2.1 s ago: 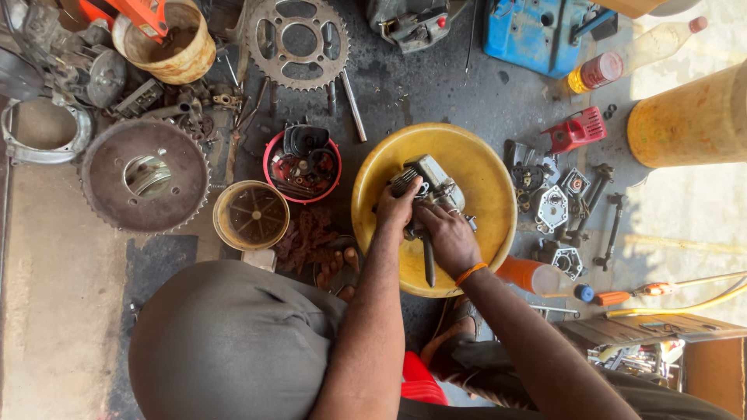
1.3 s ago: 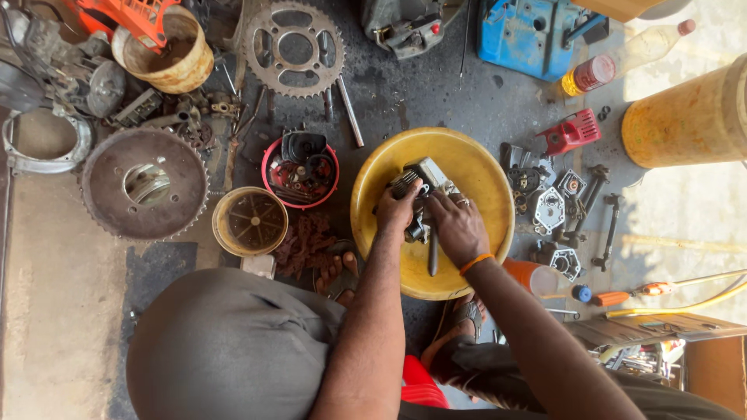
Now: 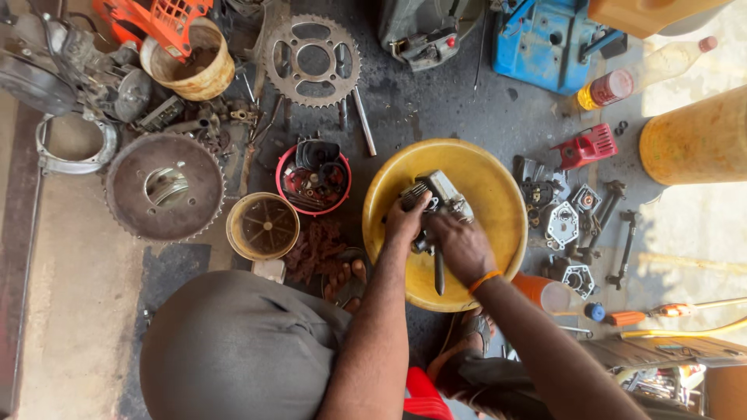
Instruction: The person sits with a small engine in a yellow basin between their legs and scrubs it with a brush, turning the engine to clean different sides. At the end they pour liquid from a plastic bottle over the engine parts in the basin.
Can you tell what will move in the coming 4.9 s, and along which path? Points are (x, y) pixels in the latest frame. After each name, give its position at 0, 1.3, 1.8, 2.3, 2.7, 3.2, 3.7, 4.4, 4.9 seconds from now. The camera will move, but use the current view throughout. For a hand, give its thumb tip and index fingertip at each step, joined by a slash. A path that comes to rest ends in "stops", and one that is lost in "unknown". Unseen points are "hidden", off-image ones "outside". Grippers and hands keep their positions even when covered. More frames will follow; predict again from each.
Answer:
dark-handled paintbrush: (438, 259) (480, 260) (439, 266) (433, 265) (503, 248) (516, 234) (494, 235) (487, 216) (475, 242)
left hand: (433, 191)/(413, 196) (427, 192)/(404, 198) (440, 200)/(387, 200) (418, 195)/(394, 205) (451, 205)/(415, 181) (442, 200)/(425, 166) (445, 209)/(433, 172) (449, 210)/(440, 173) (452, 213)/(443, 175)
right hand: (430, 238)/(426, 223) (464, 260)/(466, 262) (441, 264)/(435, 247) (427, 265)/(423, 255) (484, 248)/(481, 241) (501, 226)/(504, 219) (478, 229)/(472, 232) (477, 210)/(471, 195) (469, 222)/(466, 211)

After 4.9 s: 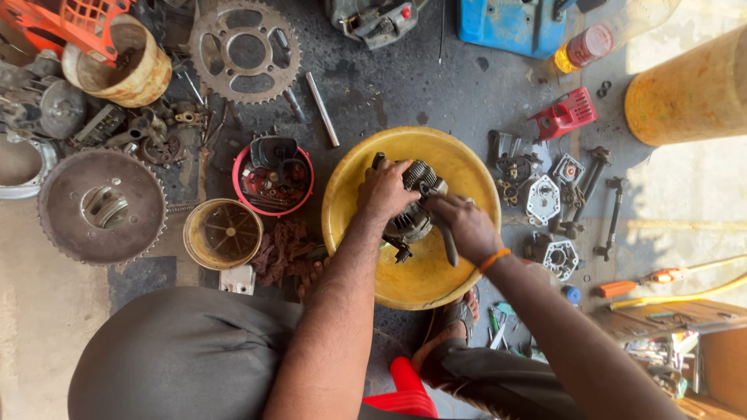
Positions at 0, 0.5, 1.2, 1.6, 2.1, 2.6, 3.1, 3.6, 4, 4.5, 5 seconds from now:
small metal engine: (412, 203) (412, 203) (404, 202) stops
dark-handled paintbrush: (444, 231) (454, 221) (458, 213) (461, 208) (456, 215) (468, 223) (434, 230) (462, 212) (455, 231) (438, 230) (434, 201)
left hand: (420, 201)/(409, 161) (418, 199)/(408, 161) (408, 193)/(396, 157) (407, 190)/(394, 155) (407, 190)/(388, 156) (406, 190)/(380, 156) (392, 193)/(364, 164) (403, 196)/(359, 173) (418, 196)/(362, 176) stops
right hand: (436, 211)/(433, 198) (445, 211)/(438, 198) (444, 206)/(442, 194) (447, 205)/(443, 197) (449, 205)/(446, 195) (457, 213)/(451, 211) (423, 220)/(421, 220) (429, 209)/(430, 200) (438, 224)/(438, 216) (430, 213)/(425, 203) (426, 206)/(424, 200)

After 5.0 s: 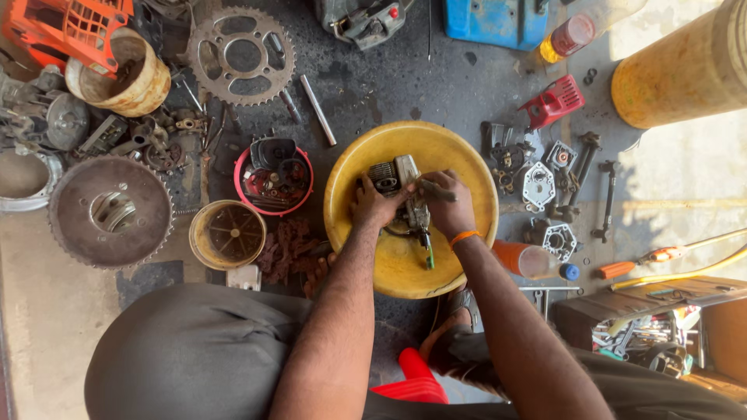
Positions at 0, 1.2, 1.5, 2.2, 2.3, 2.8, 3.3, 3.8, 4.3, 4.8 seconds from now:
dark-handled paintbrush: (431, 189) (467, 197) stops
green toothbrush: (430, 252) (437, 243) (438, 241) (433, 227) (426, 234) (434, 203) (437, 221) (435, 232) (427, 225) (432, 206)
left hand: (417, 188)/(361, 173) (409, 179)/(361, 169) (401, 179)/(372, 175) (396, 182)/(347, 185) (380, 184)/(338, 210) (380, 186)/(388, 209) (375, 178)/(375, 191) (407, 174)/(372, 171) (406, 171)/(371, 170) (401, 171)/(371, 177)
right hand: (424, 195)/(422, 189) (426, 244)/(428, 233) (441, 247)/(440, 237) (431, 219)/(439, 222) (424, 222)/(430, 227) (434, 206)/(442, 204) (438, 218)/(442, 218) (436, 244)/(438, 248) (428, 231)/(434, 234) (431, 224)/(436, 224)

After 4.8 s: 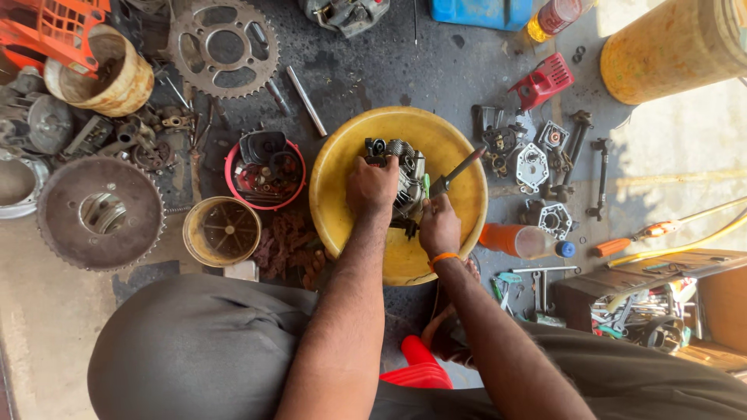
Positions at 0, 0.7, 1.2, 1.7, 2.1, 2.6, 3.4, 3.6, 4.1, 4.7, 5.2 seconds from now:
small metal engine: (400, 180) (401, 183) (399, 184) (387, 184) stops
green toothbrush: (426, 191) (417, 196) (424, 206) (416, 192) (421, 184) (417, 188) (413, 201) (417, 191) (412, 207) (417, 191) (411, 197)
left hand: (393, 158)/(364, 166) (396, 167)/(361, 165) (394, 164)/(360, 161) (367, 157)/(357, 173) (368, 157)/(357, 172) (363, 157)/(357, 176) (356, 162)/(350, 178) stops
right hand: (426, 209)/(431, 210) (419, 212)/(424, 217) (423, 212)/(431, 214) (422, 205)/(426, 211) (435, 200)/(437, 200) (426, 204)/(430, 206) (413, 206)/(412, 218) (414, 202)/(414, 216) (413, 211)/(419, 218) (415, 207)/(419, 218) (414, 198)/(417, 210)

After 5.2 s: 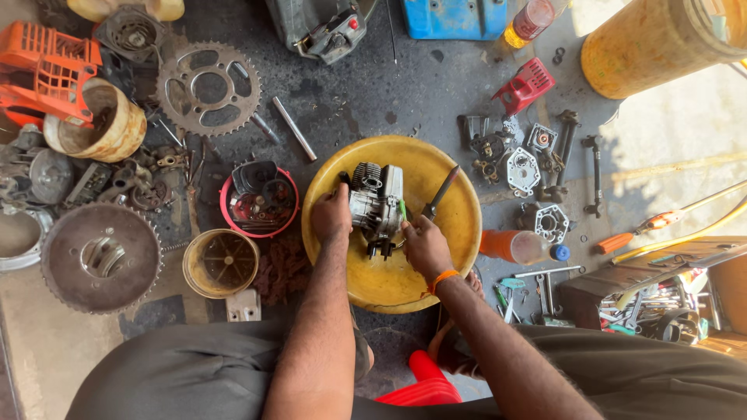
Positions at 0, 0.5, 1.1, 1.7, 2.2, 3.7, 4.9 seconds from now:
small metal engine: (375, 202) (379, 203) (380, 202) (396, 203) (387, 211) stops
green toothbrush: (403, 212) (404, 214) (421, 219) (437, 228) (411, 226) stops
left hand: (342, 181)/(343, 200) (348, 183)/(343, 199) (349, 182)/(345, 199) (375, 186)/(358, 203) (368, 198)/(357, 224) (367, 202)/(354, 228) (366, 199)/(346, 225)
right hand: (405, 213)/(410, 225) (406, 215)/(407, 229) (430, 223)/(438, 222) (441, 235)/(443, 242) (421, 235)/(427, 234) (414, 244)/(423, 243) (413, 241)/(417, 245)

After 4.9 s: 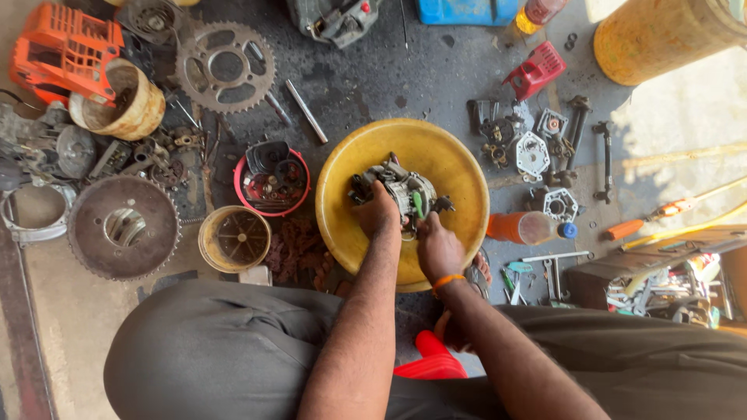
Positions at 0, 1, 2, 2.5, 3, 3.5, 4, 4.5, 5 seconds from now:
small metal engine: (400, 192) (396, 192) (400, 192) (401, 190) (385, 177) (385, 185) (392, 184) stops
green toothbrush: (419, 208) (415, 205) (408, 210) (423, 202) (434, 206) (434, 216) (421, 211) (404, 212) (404, 211)
left hand: (376, 179)/(356, 206) (372, 178)/(359, 206) (375, 175)/(357, 204) (381, 182)/(365, 205) (370, 185)/(347, 180) (362, 190)/(345, 182) (373, 185)/(356, 187) stops
right hand: (421, 220)/(425, 225) (420, 215)/(426, 223) (419, 217)/(424, 222) (423, 213)/(428, 220) (447, 216)/(449, 213) (435, 215)/(437, 219) (427, 225)/(437, 233) (412, 221)/(420, 232) (416, 219)/(421, 230)

